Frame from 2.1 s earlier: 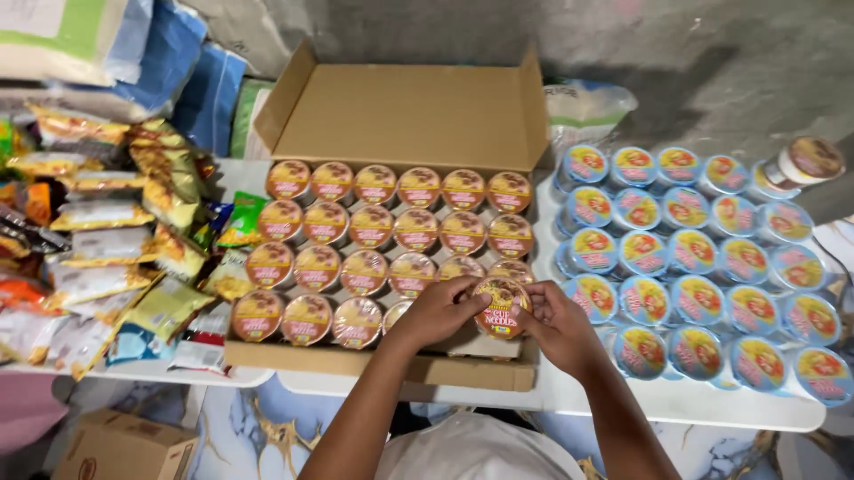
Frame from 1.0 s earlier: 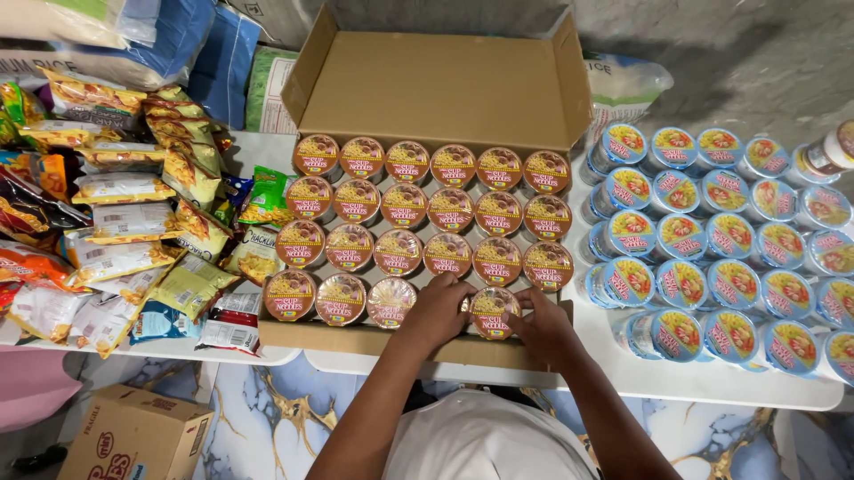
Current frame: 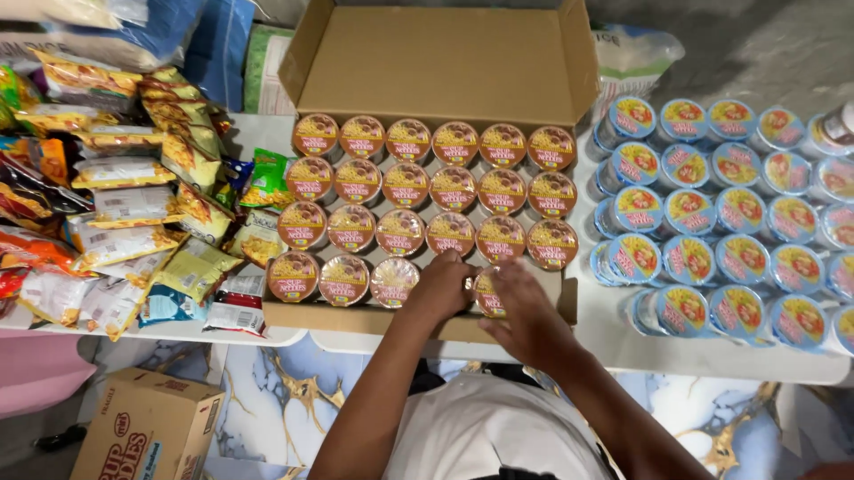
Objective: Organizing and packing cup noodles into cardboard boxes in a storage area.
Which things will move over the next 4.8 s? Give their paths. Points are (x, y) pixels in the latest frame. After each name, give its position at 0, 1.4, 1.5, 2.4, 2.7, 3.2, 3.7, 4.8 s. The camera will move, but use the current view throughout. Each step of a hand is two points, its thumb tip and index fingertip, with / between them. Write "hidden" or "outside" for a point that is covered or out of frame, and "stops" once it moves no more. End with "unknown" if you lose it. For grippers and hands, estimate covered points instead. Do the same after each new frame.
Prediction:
brown-lidded noodle cup: (494, 292) (487, 274) (483, 275) (478, 262) (482, 268) (493, 275) (490, 267) (495, 267)
left hand: (470, 294)/(480, 272) (504, 309)/(479, 245) (502, 308)/(475, 244) (494, 308)/(462, 230) (494, 269)/(484, 214) (425, 227)/(427, 228) (425, 232)/(476, 235) (491, 282)/(472, 229)
right hand: (486, 320)/(498, 272) (478, 319)/(489, 248) (480, 325)/(483, 256) (468, 300)/(481, 229) (450, 302)/(476, 233) (466, 309)/(495, 239) (464, 307)/(496, 234) (483, 302)/(511, 243)

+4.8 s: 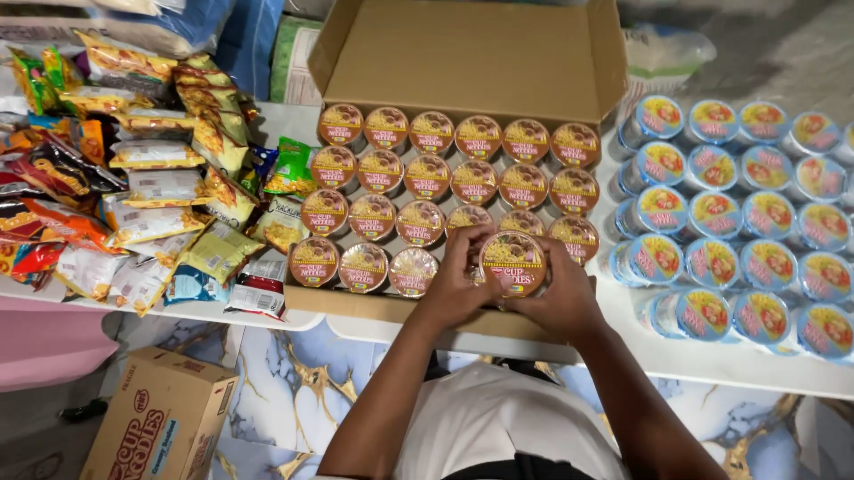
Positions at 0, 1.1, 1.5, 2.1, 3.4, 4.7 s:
brown-lidded noodle cup: (512, 265) (517, 286) (513, 284) (513, 283) (517, 286) hidden
left hand: (509, 280)/(490, 226) (494, 284)/(491, 269) (488, 277)/(489, 268) (489, 276)/(489, 267) (494, 273)/(494, 258) outside/(840, 111)
right hand: (499, 300)/(529, 242) (519, 288)/(536, 270) (517, 289)/(525, 274) (517, 285)/(520, 273) (526, 288)/(539, 278) (851, 176)/outside

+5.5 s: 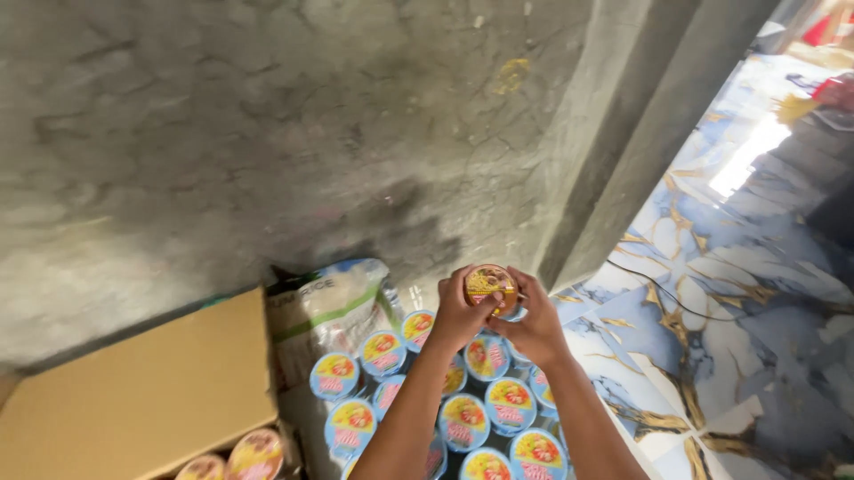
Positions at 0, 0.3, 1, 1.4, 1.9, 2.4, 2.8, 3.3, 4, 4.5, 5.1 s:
brown-lidded noodle cup: (490, 289) (420, 393) outside outside outside outside outside outside outside stops
left hand: (497, 296)/(474, 267) (420, 399)/(410, 357) outside outside outside outside outside outside outside outside outside
right hand: (489, 321)/(511, 269) (424, 437)/(428, 355) outside outside outside outside outside outside outside outside outside/(191, 462)

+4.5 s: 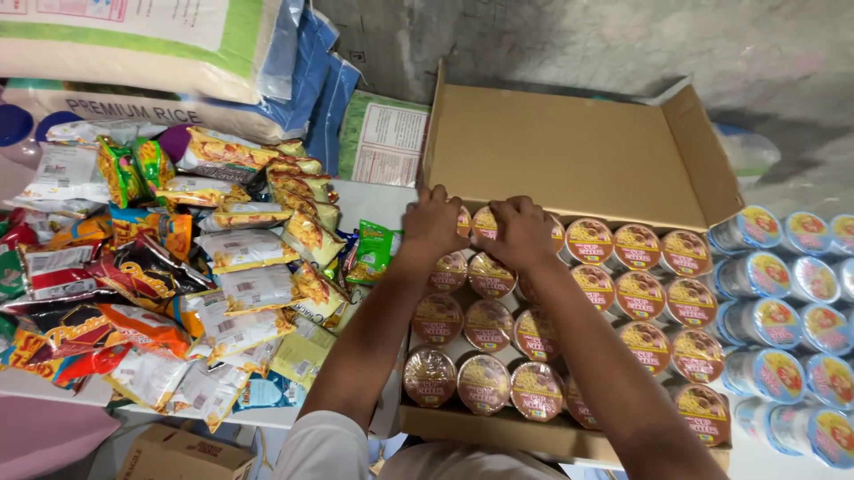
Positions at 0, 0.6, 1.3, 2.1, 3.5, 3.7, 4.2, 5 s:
left hand: (468, 245)/(460, 206) (546, 255)/(534, 215) (598, 258)/(589, 215) (643, 270)/(634, 238) (530, 293)/(525, 258) (539, 300)/(531, 262) (539, 301)/(533, 261) (435, 287)/(417, 247)
right hand: (479, 243)/(495, 207) (562, 257)/(578, 220) (626, 241)/(640, 214) (657, 268)/(672, 230) (563, 298)/(574, 270) (556, 298)/(571, 269) (555, 298)/(575, 268) (458, 288)/(473, 261)

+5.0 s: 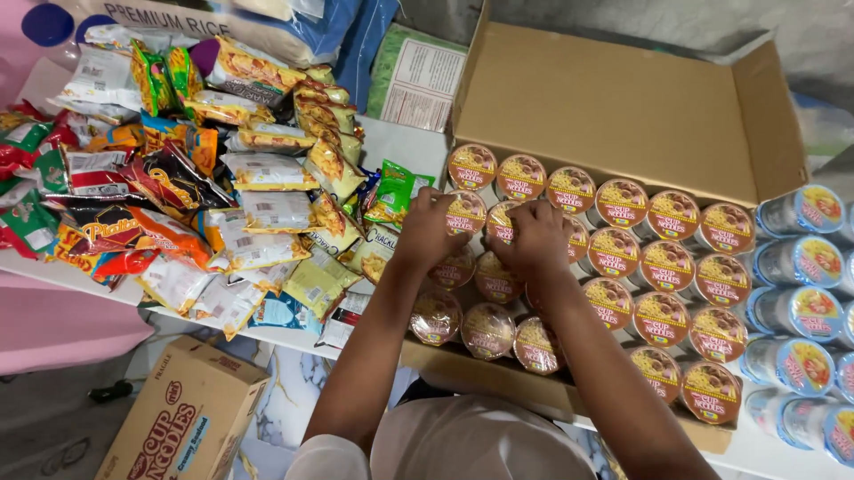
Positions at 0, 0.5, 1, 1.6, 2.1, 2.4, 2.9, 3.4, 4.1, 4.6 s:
left hand: (467, 237)/(453, 193) (474, 285)/(453, 242) (477, 288)/(455, 234) (570, 307)/(580, 264) (573, 313)/(574, 265) (668, 333)/(674, 285) (697, 338)/(701, 300) (700, 391)/(706, 338) (621, 366)/(625, 328) (556, 378)/(556, 325)
right hand: (491, 240)/(511, 214) (483, 293)/(502, 262) (494, 294)/(512, 260) (594, 315)/(612, 281) (597, 314)/(617, 280) (715, 335)/(741, 306) (720, 344)/(751, 311) (721, 392)/(741, 358) (667, 388)/(690, 355) (580, 377)/(605, 339)

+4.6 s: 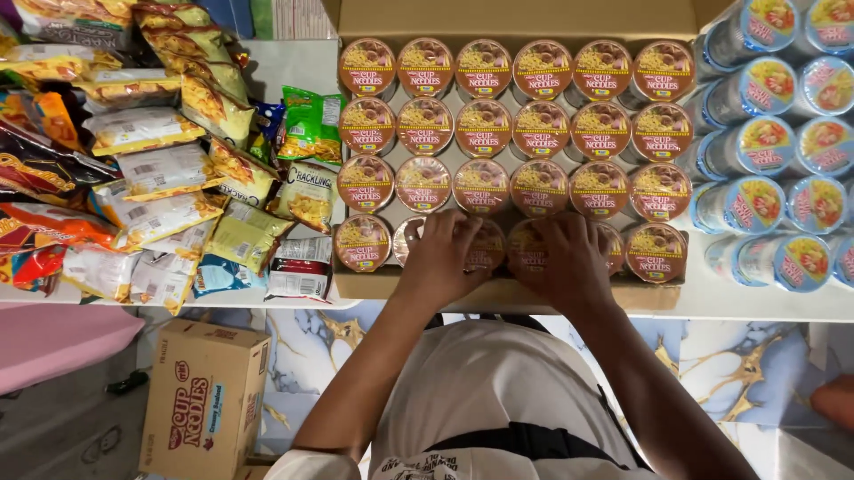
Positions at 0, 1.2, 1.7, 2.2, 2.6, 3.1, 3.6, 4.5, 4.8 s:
cardboard box with hinged lid: (514, 107) (514, 107) (514, 107) (514, 107) (514, 107) (489, 69) outside outside outside
left hand: (489, 275)/(480, 221) (376, 275)/(355, 220) (397, 247)/(349, 190) (492, 144)/(448, 66) (504, 23)/outside outside outside outside outside
right hand: (516, 267)/(535, 222) (405, 275)/(415, 226) (433, 245)/(445, 205) (498, 160)/(539, 104) (515, 46)/outside outside outside outside outside

